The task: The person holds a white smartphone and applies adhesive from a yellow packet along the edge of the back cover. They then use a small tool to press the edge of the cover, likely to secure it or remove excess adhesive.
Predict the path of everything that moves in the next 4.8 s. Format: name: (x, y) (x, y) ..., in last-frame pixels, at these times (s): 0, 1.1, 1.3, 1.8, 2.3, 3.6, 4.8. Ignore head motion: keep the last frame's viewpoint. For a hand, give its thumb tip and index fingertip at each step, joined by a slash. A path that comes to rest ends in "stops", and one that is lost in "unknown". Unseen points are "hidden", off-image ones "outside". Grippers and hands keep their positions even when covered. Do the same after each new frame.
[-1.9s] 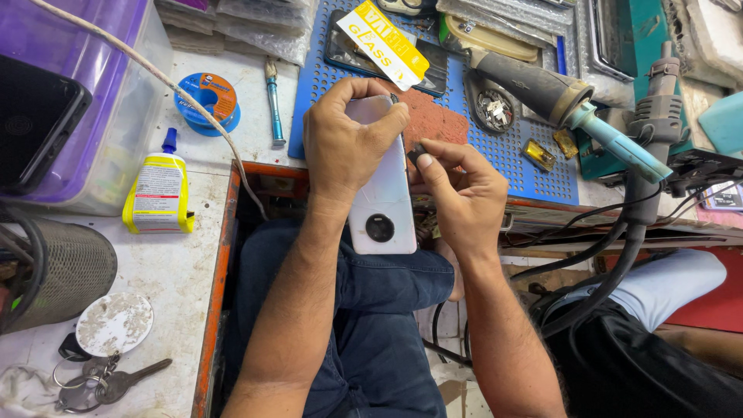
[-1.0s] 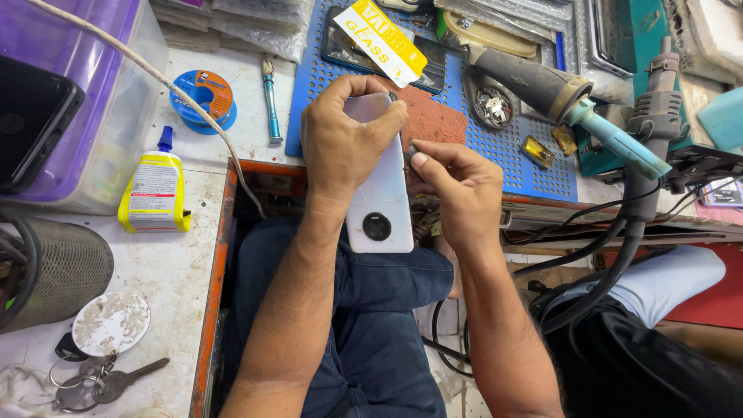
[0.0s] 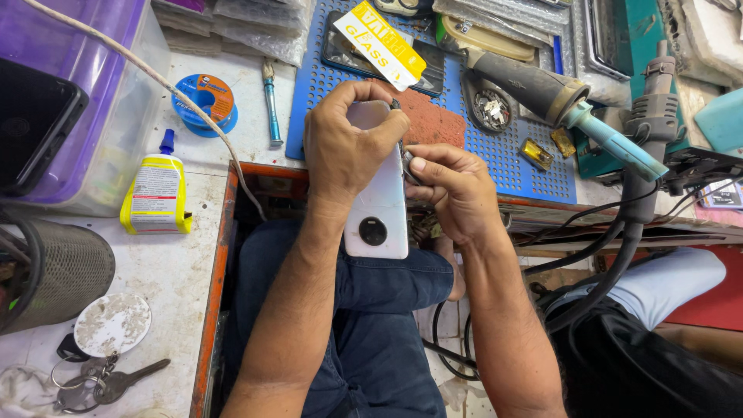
small dark pry tool: (409, 166) (418, 174) (414, 174) (410, 174) (409, 178) (408, 187) (406, 188)
right hand: (419, 160)/(412, 150) (424, 183)/(429, 168) (421, 182)/(426, 165) (417, 184)/(424, 170) (418, 186)/(419, 170) (421, 182)/(410, 174) (419, 189)/(412, 179)

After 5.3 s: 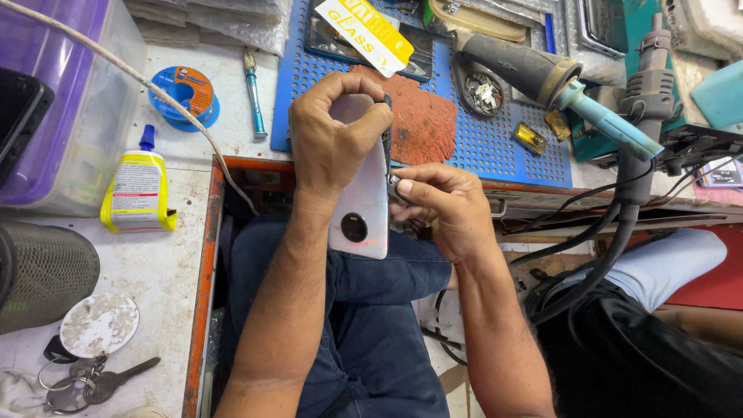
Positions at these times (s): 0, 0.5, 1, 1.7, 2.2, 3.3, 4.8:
white smartphone: (363, 181) (363, 181) (363, 178) (358, 175) (366, 161) (363, 166) (395, 182)
yellow and white 'GLASS' card: (365, 33) (365, 33) (365, 33) (365, 33) (365, 33) (365, 33) (444, 256)
left hand: (379, 108)/(375, 101) (379, 106)/(373, 100) (374, 100)/(368, 96) (379, 87)/(368, 81) (380, 77)/(363, 72) (377, 90)/(358, 95) (417, 120)/(388, 115)
right hand: (405, 184)/(397, 173) (404, 189)/(401, 177) (408, 189)/(412, 164) (408, 207)/(397, 185) (343, 338)/(336, 320) (418, 107)/(436, 73) (453, 272)/(451, 241)

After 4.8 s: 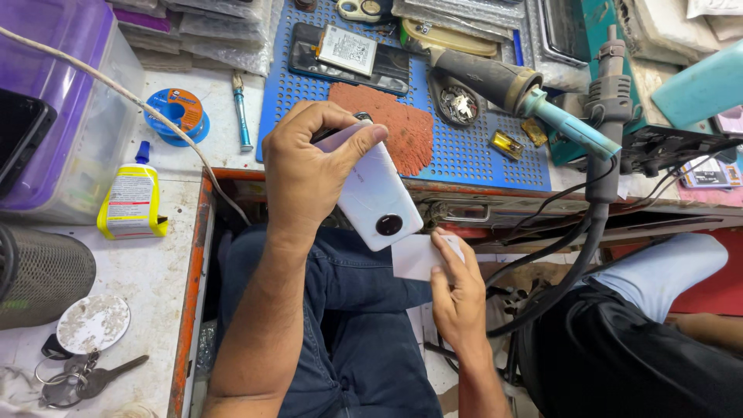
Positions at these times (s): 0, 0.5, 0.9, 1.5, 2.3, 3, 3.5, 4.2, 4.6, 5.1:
white smartphone: (367, 186) (383, 204) (387, 195) (349, 178) (343, 201) (333, 207) (327, 210) stops
yellow and white 'GLASS' card: (425, 257) (408, 298) (391, 270) (414, 277) (366, 167) stops
left hand: (381, 129)/(356, 126) (362, 162)/(374, 139) (384, 161)/(384, 116) (321, 117)/(338, 90) (347, 118)/(372, 112) (351, 124)/(372, 125) (354, 122)/(380, 136) (358, 126)/(379, 140) (359, 129)/(377, 147) (353, 127)/(377, 146)
right hand: (435, 272)/(432, 242) (427, 247)/(407, 244) (414, 235)/(392, 239) (435, 260)/(439, 230) (364, 168)/(370, 68) (353, 179)/(376, 113) (352, 198)/(350, 170) (348, 203)/(358, 178) (348, 206)/(357, 182) (344, 207)/(350, 181)

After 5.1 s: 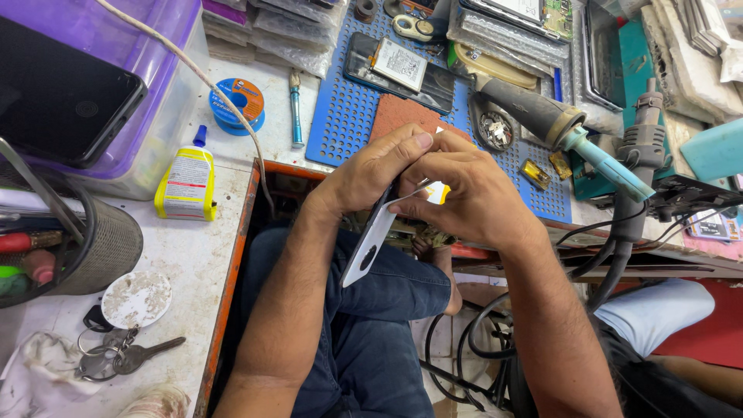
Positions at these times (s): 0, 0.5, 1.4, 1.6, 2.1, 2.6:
right hand: (397, 214)/(410, 190) (395, 216)/(413, 200) (402, 220)/(416, 204) (405, 222)/(420, 205) (403, 220)/(417, 201) (410, 213)/(417, 188)

